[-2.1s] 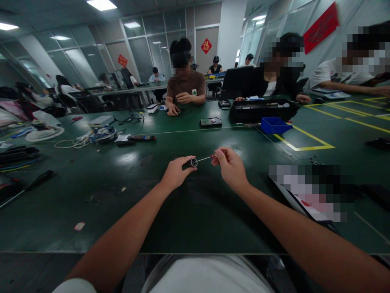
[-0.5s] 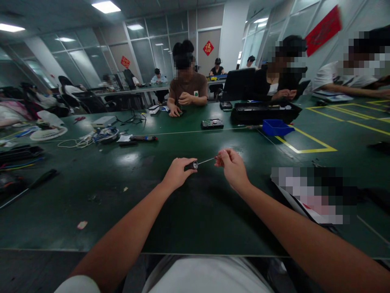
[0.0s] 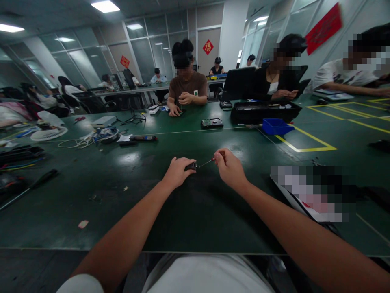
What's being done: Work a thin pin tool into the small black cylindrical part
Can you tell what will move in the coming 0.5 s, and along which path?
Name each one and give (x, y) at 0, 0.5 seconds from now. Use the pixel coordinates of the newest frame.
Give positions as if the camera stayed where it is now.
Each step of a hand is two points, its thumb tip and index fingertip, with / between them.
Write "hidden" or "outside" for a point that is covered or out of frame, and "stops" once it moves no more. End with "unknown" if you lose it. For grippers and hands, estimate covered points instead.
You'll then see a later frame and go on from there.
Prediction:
small black cylindrical part: (191, 166) (178, 162)
left hand: (194, 171)/(196, 161) (181, 153)/(183, 153)

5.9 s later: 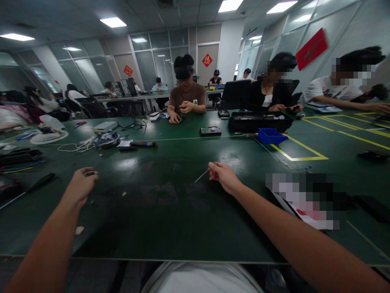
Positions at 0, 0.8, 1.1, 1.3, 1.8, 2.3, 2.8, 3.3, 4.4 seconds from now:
small black cylindrical part: (90, 173) (189, 170) (190, 173) (191, 172) (189, 170) (188, 168) (188, 169) (188, 169) (197, 180)
thin pin tool with red handle: (206, 172) (207, 172) (207, 167) (208, 161) (207, 162) (206, 161) (206, 164) (206, 161) (212, 156)
small metal ring cap: hidden (191, 169) (193, 173) (194, 171) (193, 168) (192, 167) (191, 168) (192, 167) (198, 180)
left hand: (107, 174)/(102, 167) (193, 176)/(197, 167) (194, 179)/(195, 170) (194, 177)/(197, 169) (194, 175)/(196, 164) (193, 173)/(194, 163) (192, 175)/(194, 164) (193, 173)/(194, 163) (207, 183)/(204, 183)
right hand: (208, 162)/(210, 169) (205, 163)/(208, 170) (210, 157)/(211, 161) (213, 154)/(212, 156) (211, 154)/(211, 157) (210, 157)/(211, 155) (211, 157)/(206, 157) (212, 153)/(212, 154) (222, 149)/(220, 152)

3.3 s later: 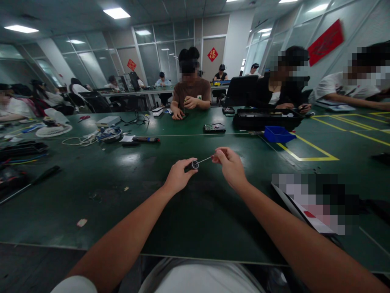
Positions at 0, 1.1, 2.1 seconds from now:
small black cylindrical part: (191, 166) (200, 178) (163, 167)
small metal ring cap: (195, 164) (202, 178) hidden
left hand: (196, 170)/(198, 160) (210, 181)/(207, 181) (169, 156)/(172, 155)
right hand: (217, 150)/(216, 152) (227, 146)/(225, 150) (226, 146)/(223, 150)

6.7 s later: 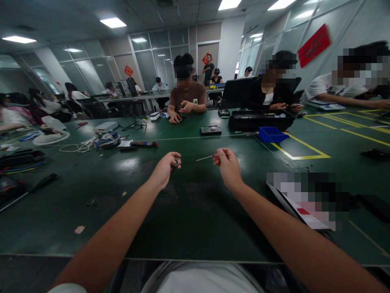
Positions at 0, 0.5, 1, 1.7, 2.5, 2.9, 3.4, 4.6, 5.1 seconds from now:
small black cylindrical part: (175, 164) (181, 169) (183, 169) (184, 171) (184, 170) (185, 171) (186, 170) (186, 170) (188, 173)
thin pin tool with red handle: (210, 156) (202, 161) (202, 162) stops
small metal ring cap: hidden (184, 168) (187, 168) (187, 169) (187, 169) (189, 170) (190, 170) (190, 169) (192, 172)
left hand: (177, 164)/(180, 157) (185, 174)/(188, 164) (188, 174)/(189, 163) (189, 175)/(190, 164) (189, 175)/(190, 164) (190, 175)/(192, 165) (190, 175)/(192, 165) (191, 175)/(192, 165) (193, 177)/(194, 167)
right hand: (218, 149)/(217, 152) (209, 154)/(207, 155) (205, 157)/(205, 159) (203, 162)/(203, 164) (206, 159)/(203, 158) (206, 159)/(202, 158) (208, 159)/(205, 157) (211, 154)/(209, 157) (208, 157)/(206, 160)

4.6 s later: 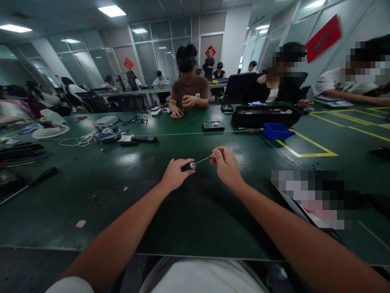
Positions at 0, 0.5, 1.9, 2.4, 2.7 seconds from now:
left hand: (194, 171)/(195, 161) (195, 173)/(197, 163) (194, 173)/(196, 163) (191, 162)/(189, 162) (198, 172)/(198, 167)

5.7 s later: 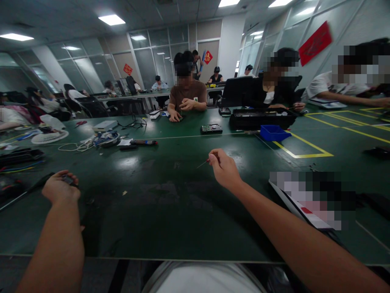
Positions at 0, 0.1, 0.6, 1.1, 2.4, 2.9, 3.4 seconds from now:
small black cylindrical part: (67, 181) (68, 181) (71, 181) (72, 180) hidden (75, 178) hidden

